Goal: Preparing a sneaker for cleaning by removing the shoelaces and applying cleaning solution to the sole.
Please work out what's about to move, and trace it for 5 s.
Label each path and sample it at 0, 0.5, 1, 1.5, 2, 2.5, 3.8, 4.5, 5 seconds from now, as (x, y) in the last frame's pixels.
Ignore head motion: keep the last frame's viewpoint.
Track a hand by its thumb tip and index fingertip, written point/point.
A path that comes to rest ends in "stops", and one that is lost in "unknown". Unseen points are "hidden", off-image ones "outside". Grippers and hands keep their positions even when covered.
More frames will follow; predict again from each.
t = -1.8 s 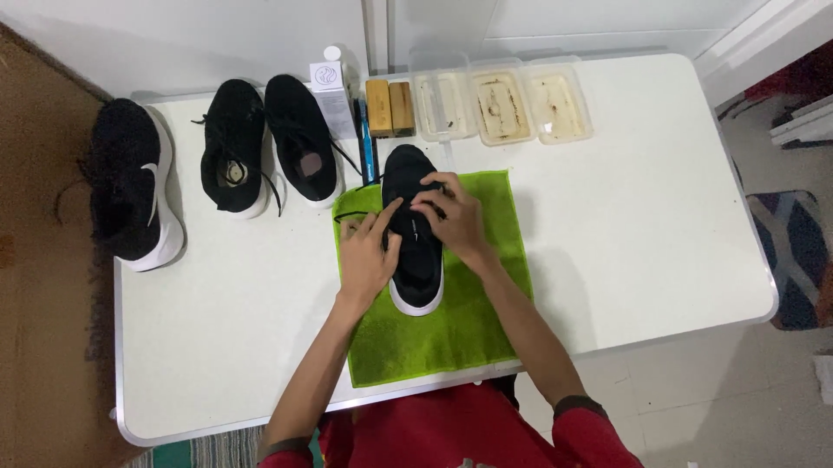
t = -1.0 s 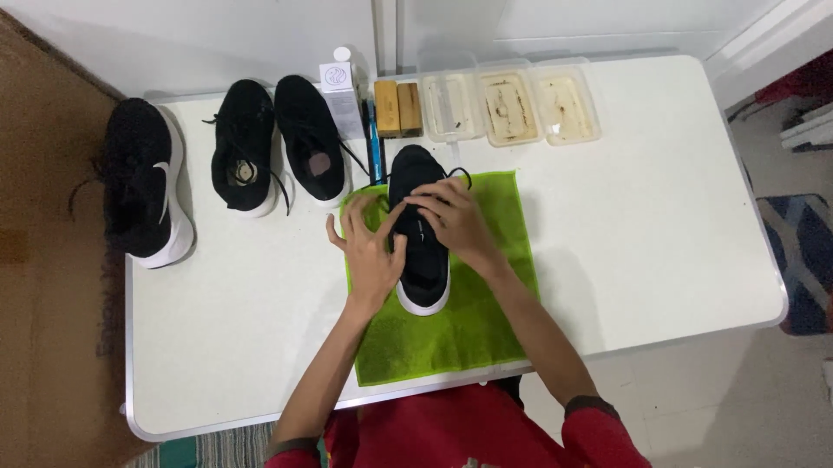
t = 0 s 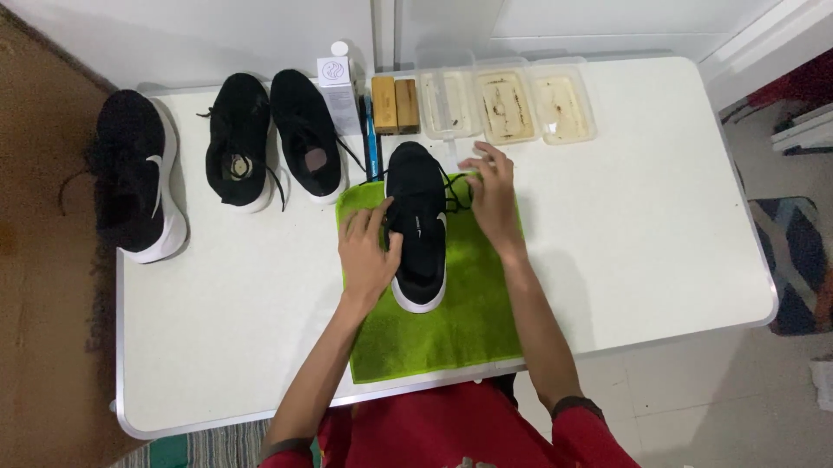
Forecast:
black shoelace: (450, 195) (421, 204) (450, 195) (426, 201) (430, 197) (428, 200) (429, 208) (395, 202) (407, 194)
left hand: (390, 231)/(392, 201) (389, 229)/(393, 188) (411, 224)/(413, 205) (406, 212)/(421, 222) (424, 209)/(418, 199) (423, 210)/(422, 211) (432, 217)/(427, 213) (408, 211)/(383, 177) (402, 222)/(405, 185)
right hand: (467, 171)/(463, 170) (425, 192)/(424, 198) (481, 180)/(472, 158) (462, 229)/(427, 221) (465, 241)/(436, 219) (464, 244)/(438, 223) (449, 236)/(439, 223) (442, 204)/(426, 210) (411, 196)/(410, 191)

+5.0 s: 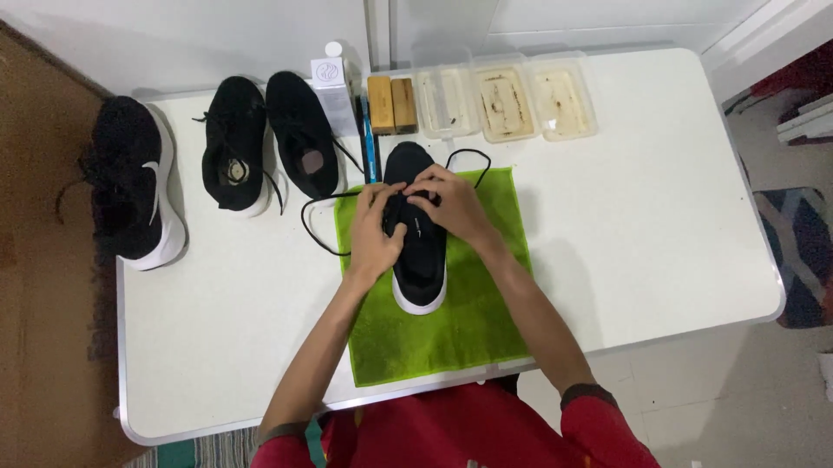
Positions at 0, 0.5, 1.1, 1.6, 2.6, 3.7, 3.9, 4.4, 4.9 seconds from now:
black shoelace: (406, 195) (414, 194) (434, 193) (409, 197) (413, 192) (443, 175) (405, 195) (409, 196) (409, 188)
left hand: (401, 224)/(403, 186) (398, 225)/(405, 191) (389, 227)/(403, 194) (390, 226)/(400, 196) stops
right hand: (410, 196)/(409, 192) (421, 182)/(420, 189) (425, 173)/(430, 157) (411, 192)/(408, 192) (410, 186)/(402, 180) (444, 161)/(441, 137) (409, 193)/(398, 190) (410, 189)/(414, 192) (417, 182)/(414, 184)

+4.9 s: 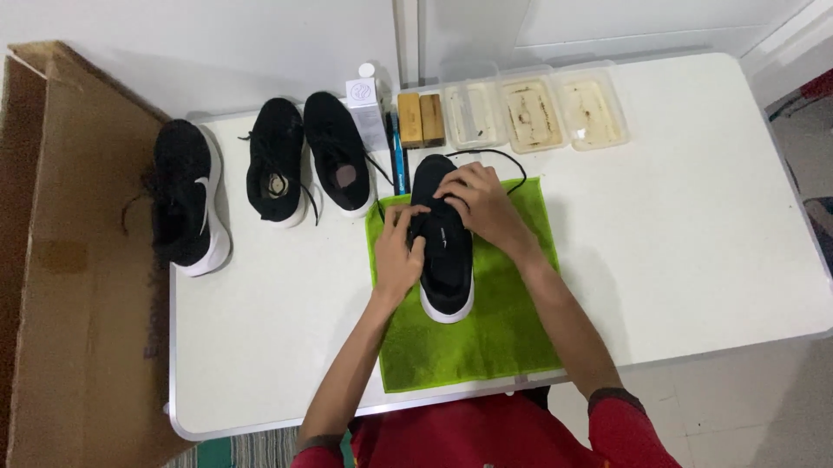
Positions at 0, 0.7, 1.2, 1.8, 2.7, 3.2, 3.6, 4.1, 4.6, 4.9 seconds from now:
black shoelace: (437, 202) (441, 208) (478, 194) (465, 184) (476, 178) (492, 178) (481, 176) (481, 185) (477, 184) (477, 173)
left hand: (417, 238)/(427, 212) (422, 240)/(430, 211) (422, 237)/(425, 209) (422, 239)/(426, 209) (420, 238)/(436, 213) (445, 229)/(454, 213) (432, 232)/(441, 208) (436, 230)/(435, 215) (443, 220)/(444, 218) (432, 226)/(437, 199)
right hand: (445, 195)/(442, 197) (439, 203)/(444, 208) (483, 174)/(488, 182) (441, 204)/(442, 207) (464, 193)/(469, 197) (497, 173)/(494, 172) (478, 170)/(479, 178) (476, 199)/(478, 184) (470, 211)/(454, 218) (463, 199)/(451, 207)

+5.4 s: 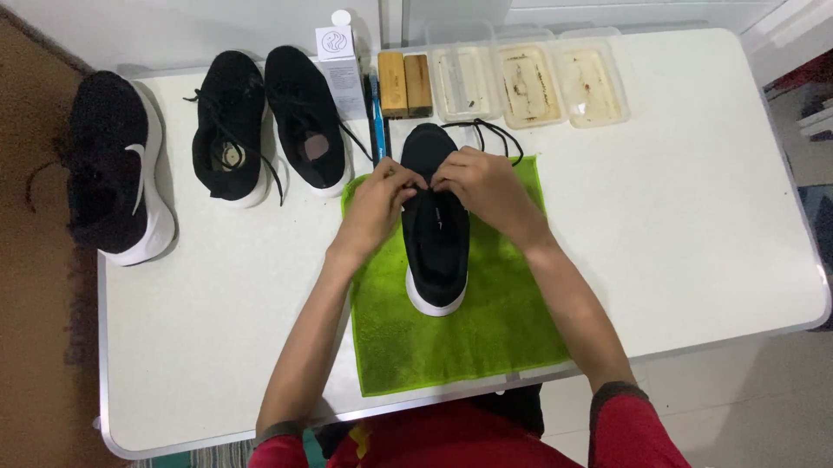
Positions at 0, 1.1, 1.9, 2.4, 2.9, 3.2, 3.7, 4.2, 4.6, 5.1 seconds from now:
black shoelace: (476, 143) (490, 145) (493, 150) (495, 150) (499, 152) (492, 147) (504, 152) (507, 153) (496, 155) (496, 157)
left hand: (411, 188)/(428, 183) (421, 204)/(426, 187) (429, 202)/(420, 195) (429, 204)/(432, 183) (408, 183)/(420, 187) (425, 186)/(424, 186) (415, 191)/(426, 194) (446, 201)/(442, 201) (405, 180)/(404, 192) (439, 191)/(428, 201)
right hand: (436, 178)/(440, 185) (433, 179)/(437, 189) (446, 177)/(438, 183) (454, 173)/(443, 186) (453, 175)/(449, 179) (476, 162)/(475, 160) (472, 212)/(445, 220) (475, 207)/(458, 223) stops

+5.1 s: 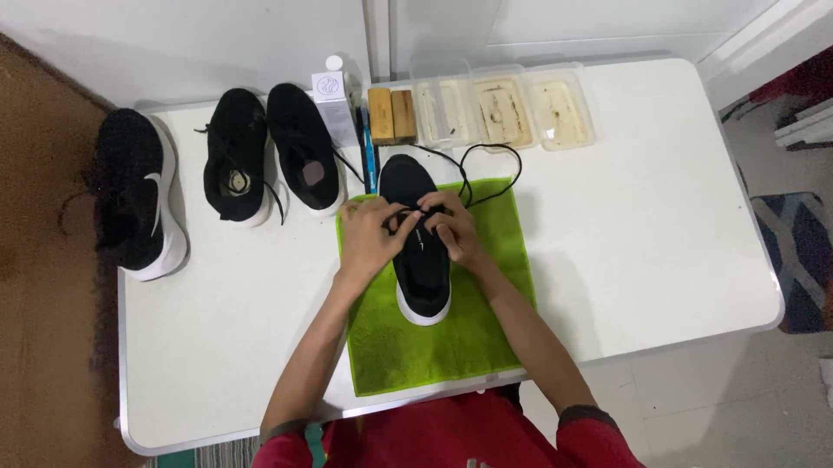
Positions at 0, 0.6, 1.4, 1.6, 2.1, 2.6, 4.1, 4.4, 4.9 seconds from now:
black shoelace: (463, 182) (454, 194) (455, 193) (456, 193) (457, 192) (456, 194) (452, 202) (448, 200) (459, 195)
left hand: (416, 211)/(407, 219) (378, 193)/(386, 206) (421, 207)/(416, 213) (388, 184)/(388, 205) (425, 211)/(416, 206) (421, 213)/(422, 210) (376, 196)/(355, 151) (386, 217)/(390, 205) (377, 211)/(369, 213)
right hand: (441, 226)/(432, 235) (442, 223)/(430, 233) (442, 223)/(425, 229) (445, 219)/(428, 228) (444, 198)/(426, 191) (463, 200)/(418, 197) (470, 194)/(445, 180) (457, 214)/(441, 194) (490, 173)/(491, 175)

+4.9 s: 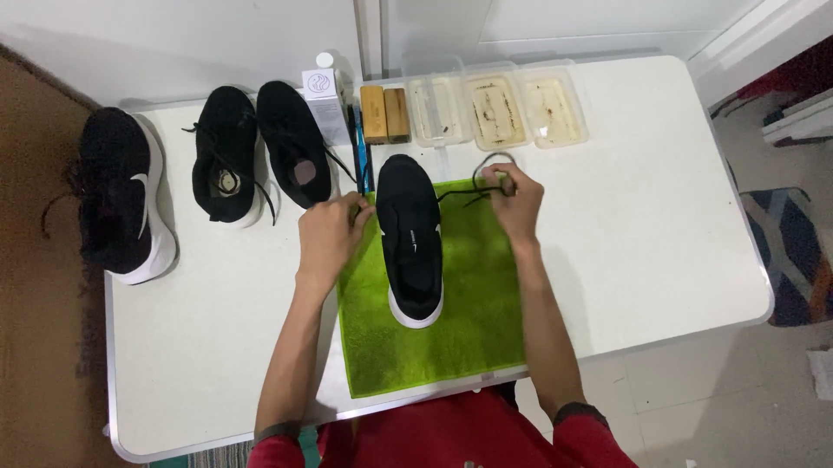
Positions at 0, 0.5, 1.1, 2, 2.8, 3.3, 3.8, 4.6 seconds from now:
black sneaker with white sole: (410, 241) (410, 241) (410, 241) (427, 261) (429, 273) (435, 273) (419, 263) (430, 259)
black shoelace: (453, 194) (451, 197) (446, 176) (439, 150) (402, 174) (395, 196) (383, 182) (410, 192)
left hand: (370, 211)/(363, 213) (370, 195)/(375, 188) (372, 195)/(376, 182) (388, 191)/(402, 187) (398, 201)/(417, 168) (401, 208)/(417, 190) (378, 168)/(390, 155) (437, 245)/(447, 250)
right hand: (484, 172)/(485, 174) (457, 188)/(452, 171) (451, 187)/(424, 170) (441, 165)/(413, 161) (426, 188)/(419, 187) (436, 179)/(426, 188) (439, 163)/(415, 173) (437, 203)/(441, 170)

